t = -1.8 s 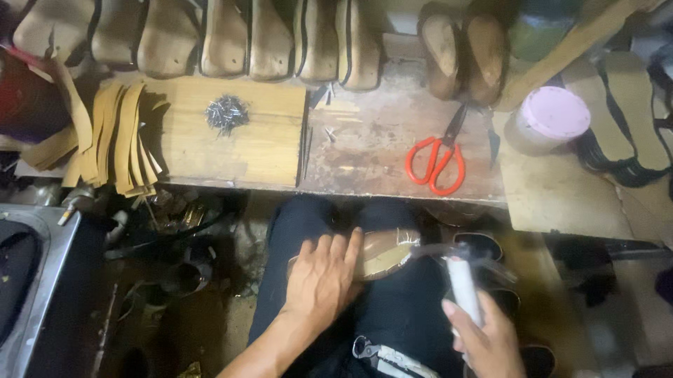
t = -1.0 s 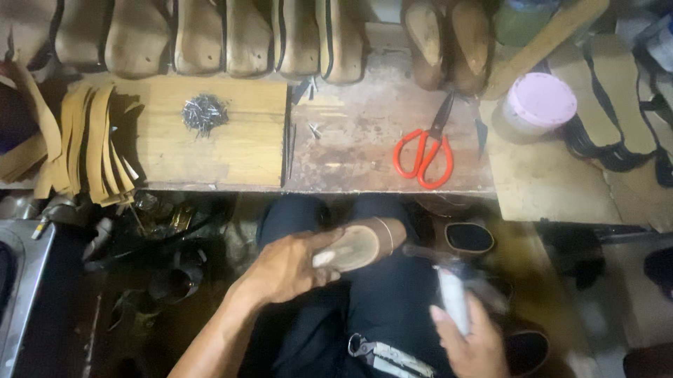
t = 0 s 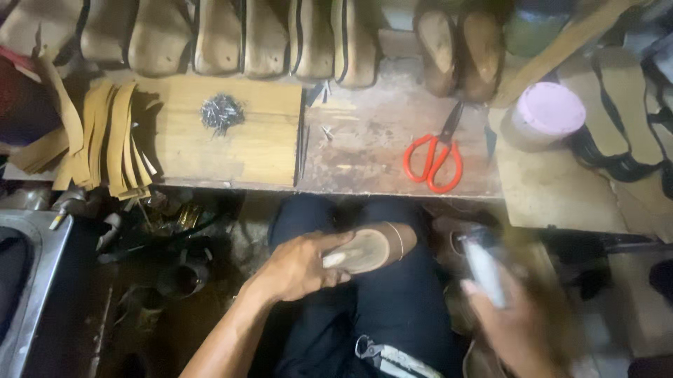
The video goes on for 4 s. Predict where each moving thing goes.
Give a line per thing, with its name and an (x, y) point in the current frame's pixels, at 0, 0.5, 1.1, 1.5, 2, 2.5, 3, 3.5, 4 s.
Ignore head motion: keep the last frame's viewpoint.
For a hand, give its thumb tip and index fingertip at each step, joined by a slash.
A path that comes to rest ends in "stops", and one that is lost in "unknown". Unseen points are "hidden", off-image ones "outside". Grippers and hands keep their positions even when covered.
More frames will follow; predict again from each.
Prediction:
brown leather shoe on a last: (363, 250) (355, 247) (342, 250) (342, 250) (342, 250) (342, 250) (340, 241) (345, 269) (348, 257)
hammer with white handle: (485, 273) (548, 201) (552, 212) stops
tan strip: (68, 116) (68, 116) (68, 116) (66, 109) (79, 110) (188, 192) (400, 259) (396, 257) (355, 269)
left hand: (334, 279)/(350, 236) (344, 280)/(342, 235) (61, 135)/(53, 135) (87, 129)/(68, 140) (90, 124)/(76, 128) (157, 196)/(161, 192) (314, 290)/(316, 255) (299, 247)/(306, 244) (291, 248)/(305, 242)
right hand: (470, 284)/(488, 255) (544, 214)/(562, 203) (380, 312)/(378, 300) (381, 310)/(380, 301) (380, 309)/(380, 300) (377, 310)/(379, 288) (441, 265)/(440, 255) (431, 263)/(429, 250) (389, 271)/(387, 258)

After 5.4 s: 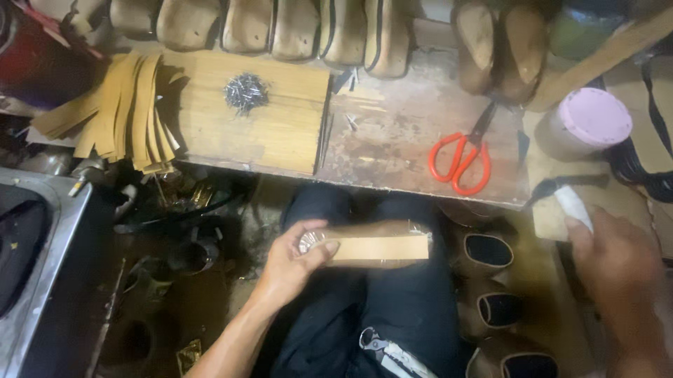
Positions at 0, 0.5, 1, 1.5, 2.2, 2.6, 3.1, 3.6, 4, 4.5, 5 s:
brown leather shoe on a last: (365, 244) (360, 243) (367, 247) (365, 245) (354, 263) (397, 313) (401, 168) (436, 28) stops
hammer with white handle: (580, 218) (412, 282) (559, 308) (480, 336) (452, 288) (608, 222) (637, 261) stops
wooden shoe last with insole: (387, 35) (387, 35) (387, 35) (387, 35) (387, 35) (387, 35) (387, 35) (387, 35) (387, 35) (385, 25) (388, 139)
left hand: (333, 247)/(327, 226) (328, 248)/(323, 229) (331, 247)/(326, 230) (330, 249)/(325, 230) (320, 260)/(324, 263) (352, 342)/(381, 305) (384, 225)/(373, 172) (452, 44)/(423, 9) (464, 34)/(428, 20) (394, 73)/(397, 35) (330, 170)/(343, 136)
right hand: (576, 228)/(594, 224) (397, 298)/(398, 279) (532, 317)/(545, 283) (443, 329)/(439, 310) (439, 294)/(455, 261) (596, 240)/(615, 212) (544, 195)/(549, 178) (548, 200)/(556, 180) (544, 199)/(551, 181) (546, 199)/(551, 181) (547, 196)/(555, 177)

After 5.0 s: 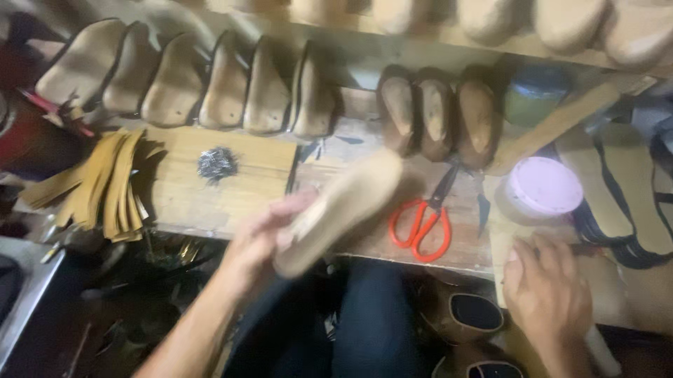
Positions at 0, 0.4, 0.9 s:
wooden shoe last with insole: (339, 213) outside hidden
left hand: (286, 242)/(305, 206) outside/(327, 375) outside/(352, 352)
right hand: (513, 261)/(519, 241) (502, 246)/(513, 237) (424, 278)/(420, 263)

